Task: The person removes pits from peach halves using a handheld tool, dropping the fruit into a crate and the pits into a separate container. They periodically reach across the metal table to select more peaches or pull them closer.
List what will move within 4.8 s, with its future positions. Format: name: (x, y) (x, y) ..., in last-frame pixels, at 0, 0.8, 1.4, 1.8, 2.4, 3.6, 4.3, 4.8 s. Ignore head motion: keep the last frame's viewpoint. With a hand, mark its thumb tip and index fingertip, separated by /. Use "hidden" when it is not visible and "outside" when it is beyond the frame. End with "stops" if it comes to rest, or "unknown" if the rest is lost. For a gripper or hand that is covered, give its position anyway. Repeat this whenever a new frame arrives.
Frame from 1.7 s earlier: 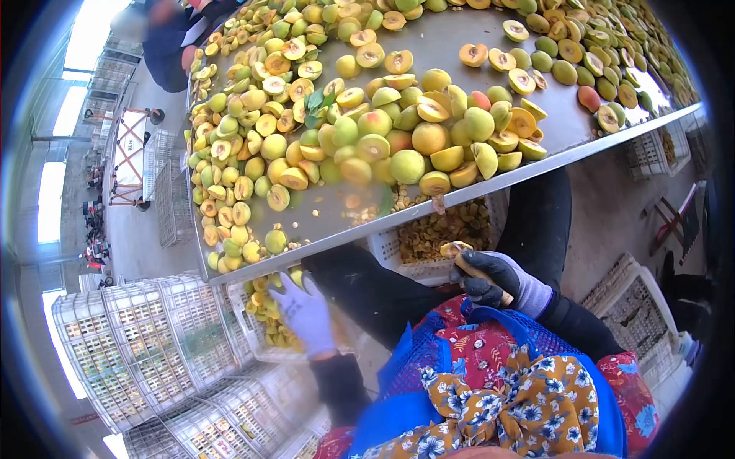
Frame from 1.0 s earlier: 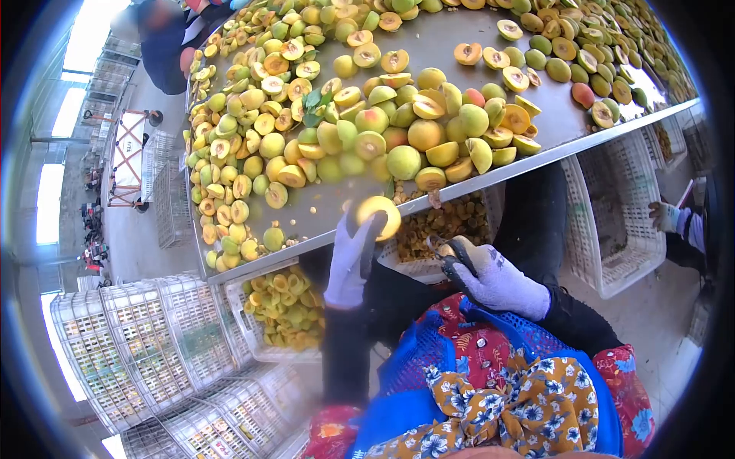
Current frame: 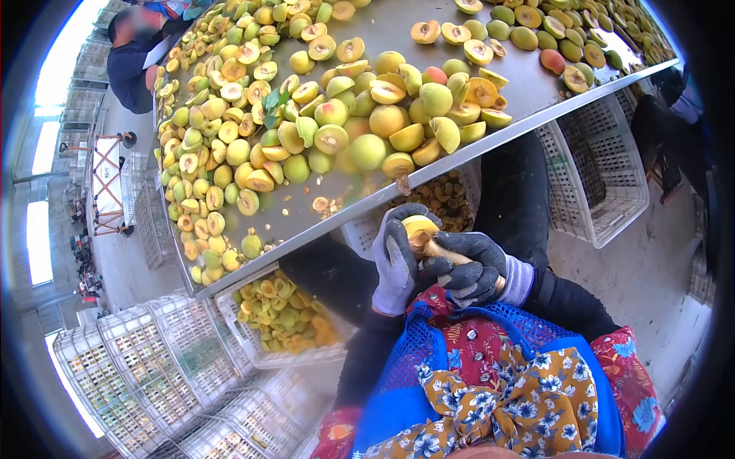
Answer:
wooden-handled pitting tool: (452, 258) (442, 242) (415, 246) (418, 236) (417, 237) (449, 275) (442, 268) (409, 256)
yellow peach half: hidden (220, 201) (339, 224) (389, 224) (397, 231) (439, 246) (433, 225) (389, 226)
left hand: (392, 221)/(417, 212) (248, 201)/(224, 188) (308, 216)/(337, 207) (377, 237)/(388, 213) (364, 219)/(393, 216) (430, 249)/(433, 233) (415, 216)/(417, 210) (375, 231)/(363, 222)
right hand: (440, 235)/(445, 260) (437, 222)/(418, 237) (418, 261)/(424, 253) (419, 255)/(431, 241) (420, 256)/(433, 239) (450, 257)/(436, 278) (430, 244)/(429, 268) (410, 273)/(410, 273)

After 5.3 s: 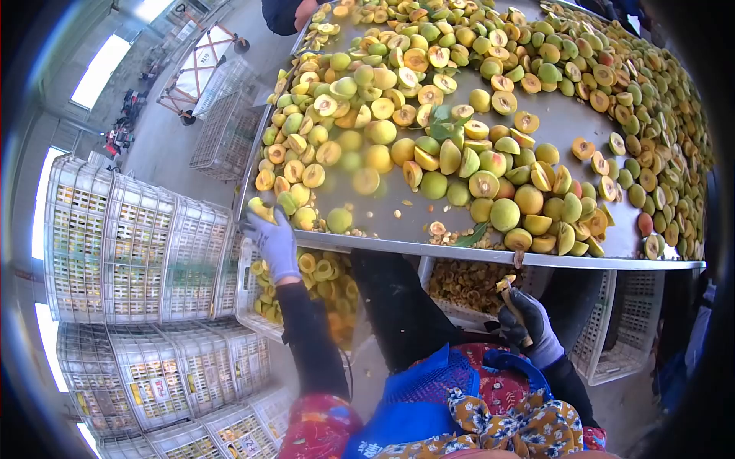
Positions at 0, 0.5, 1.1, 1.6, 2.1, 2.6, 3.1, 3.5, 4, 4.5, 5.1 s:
wooden-handled pitting tool: (512, 306) (511, 311) (513, 298) (537, 322) (536, 333) (536, 324) (542, 308) (537, 308) (526, 319) (528, 315) (541, 333)
yellow-green peach half: (365, 180) (398, 195) (499, 284) (519, 294) (524, 303) hidden hidden hidden hidden hidden hidden
large green peach half: (504, 215) (504, 215) (504, 215) (504, 215) (504, 215) (504, 215) (497, 227) (514, 287) (512, 300) (511, 302) (521, 302)
left hand: (275, 208)/(254, 206) (400, 193)/(386, 180) (494, 266)/(498, 264) (515, 278)/(523, 277) (524, 287)/(528, 290) (369, 267)/(341, 254) (504, 245)/(507, 212) (521, 271)/(526, 262) (516, 277)/(523, 282) (518, 280)/(522, 284) (526, 292)/(529, 286)
right hand: (518, 288)/(503, 294) (511, 295)/(503, 308) (508, 312)/(520, 307) (540, 304)/(533, 330) (540, 315)/(526, 340) (540, 308)/(525, 319) (543, 311)/(531, 314) (532, 323)/(542, 315) (520, 333)/(533, 322) (522, 329)/(534, 319) (542, 315)/(535, 340)

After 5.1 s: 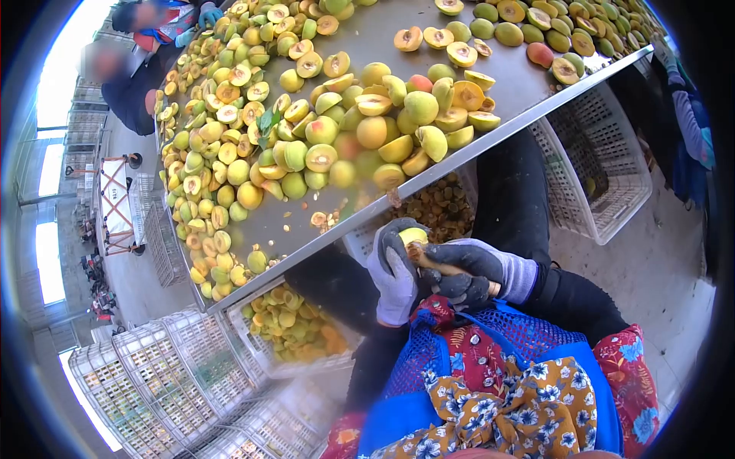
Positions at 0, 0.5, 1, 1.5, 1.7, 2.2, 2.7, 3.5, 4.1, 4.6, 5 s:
wooden-handled pitting tool: (441, 266) (447, 264) (438, 251) (441, 251) (442, 262) (422, 248) (422, 252) (431, 260) (439, 265) (455, 271) (457, 273)
large green peach half: (413, 241) (373, 240) hidden hidden hidden hidden hidden hidden hidden hidden hidden
yellow-green peach half: (342, 174) (342, 174) (336, 172) (363, 223) (390, 231) (401, 246) (408, 242) (416, 243) (432, 246) (434, 248) (418, 255)
left hand: (392, 238)/(405, 223) (343, 230)/(365, 227) (350, 181)/(324, 163) (350, 218)/(361, 199) (401, 240)/(392, 209) (379, 236)/(402, 225) (384, 237)/(399, 228) (401, 236)/(412, 229) (422, 236)/(421, 231) (422, 232)/(439, 236) (427, 243)/(440, 245)
right hand: (431, 247)/(437, 278) (438, 240)/(420, 265) (426, 237)/(419, 243) (433, 232)/(418, 247) (436, 243)/(422, 271) (422, 264)/(436, 249) (423, 270)/(433, 257) (428, 260)/(436, 282) (433, 256)/(438, 279) (441, 252)/(443, 278) (446, 251)/(439, 274)

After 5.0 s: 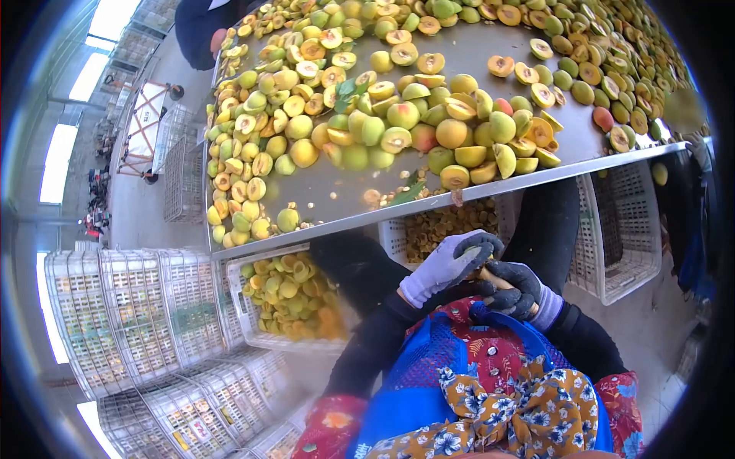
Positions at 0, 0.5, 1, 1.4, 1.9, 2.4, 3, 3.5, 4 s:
wooden-handled pitting tool: (498, 281) (463, 267) (471, 253) (479, 258) (496, 262) (477, 253) (498, 268) (483, 254) (476, 245)
yellow-green peach half: (473, 252) (402, 246) hidden hidden hidden hidden hidden hidden hidden
small green peach half: (287, 219) (287, 219) (318, 216) (361, 211) (444, 232) (463, 242) (472, 237) hidden hidden
green peach half: (355, 157) (355, 157) (355, 157) (355, 157) (355, 157) (355, 157) (355, 157) (355, 157) (425, 214)
left hand: (485, 244)/(490, 251) (378, 232)/(400, 234) (297, 208)/(279, 206) (328, 214)/(347, 188) (441, 235)/(440, 214) (449, 226)/(463, 221) (460, 222)/(479, 220) (345, 178)/(323, 162) (404, 209)/(418, 194)
right hand: (493, 259)/(484, 277) (463, 264)/(462, 269) (462, 246)/(462, 259) (470, 246)/(461, 255) (494, 241)/(479, 268) (473, 266)/(485, 254) (497, 247)/(495, 276) (480, 250)/(477, 259) (472, 257)/(479, 244)

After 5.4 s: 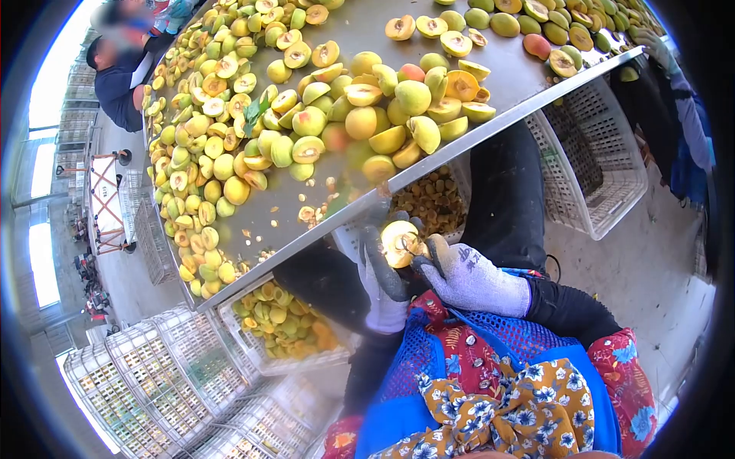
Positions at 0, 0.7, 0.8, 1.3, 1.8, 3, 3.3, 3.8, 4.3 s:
wooden-handled pitting tool: (423, 249) (442, 274) (448, 268) (448, 274) (445, 287) (387, 244) (393, 249) (412, 264) (438, 267)
green peach half: (400, 243) (414, 243) (415, 240) (426, 242) (431, 259) hidden hidden hidden hidden
yellow peach half: hidden hidden hidden hidden hidden (339, 227) (374, 240) (388, 239) (410, 244)
left hand: (363, 232)/(386, 212) (392, 227)/(415, 224) (393, 223)/(420, 226) (408, 226)/(431, 235) (409, 242)/(437, 243) (298, 216)/(339, 205) (342, 236)/(360, 218) (374, 238)/(379, 221) (385, 235)/(410, 224)
right hand: (419, 267)/(433, 253) (426, 252)/(430, 280) (431, 245)/(440, 276) (429, 257)/(436, 278) (433, 269)/(427, 291) (394, 267)/(387, 250) (395, 268)/(403, 252) (414, 291)/(402, 277) (427, 245)/(430, 274)

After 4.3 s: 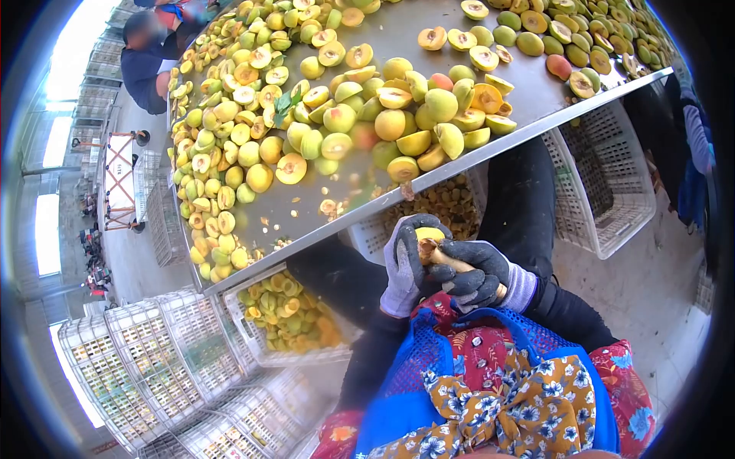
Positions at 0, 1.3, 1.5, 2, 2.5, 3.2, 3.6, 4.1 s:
wooden-handled pitting tool: (455, 264) (434, 236) (411, 240) (418, 256) (454, 264) (452, 259) (451, 246) (458, 243)
yellow peach half: (291, 169) (316, 187) (367, 222) (403, 238) (437, 231) (399, 237) hidden hidden
yellow-green peach half: hidden hidden hidden (305, 148) (305, 148) (305, 148) (305, 148) (321, 179)
left hand: (407, 230)/(431, 223) (317, 181)/(307, 179) (331, 208)/(357, 199) (382, 236)/(391, 222) (418, 219)/(433, 211) (383, 226)/(389, 218) (266, 253)/(243, 251) (302, 174)/(316, 165)
right hand: (446, 243)/(447, 269) (429, 239)/(432, 247) (410, 259)/(415, 240) (420, 284)/(417, 273) (448, 240)/(447, 272) (449, 252)/(452, 276) (446, 232)/(436, 239) (451, 234)/(452, 249)

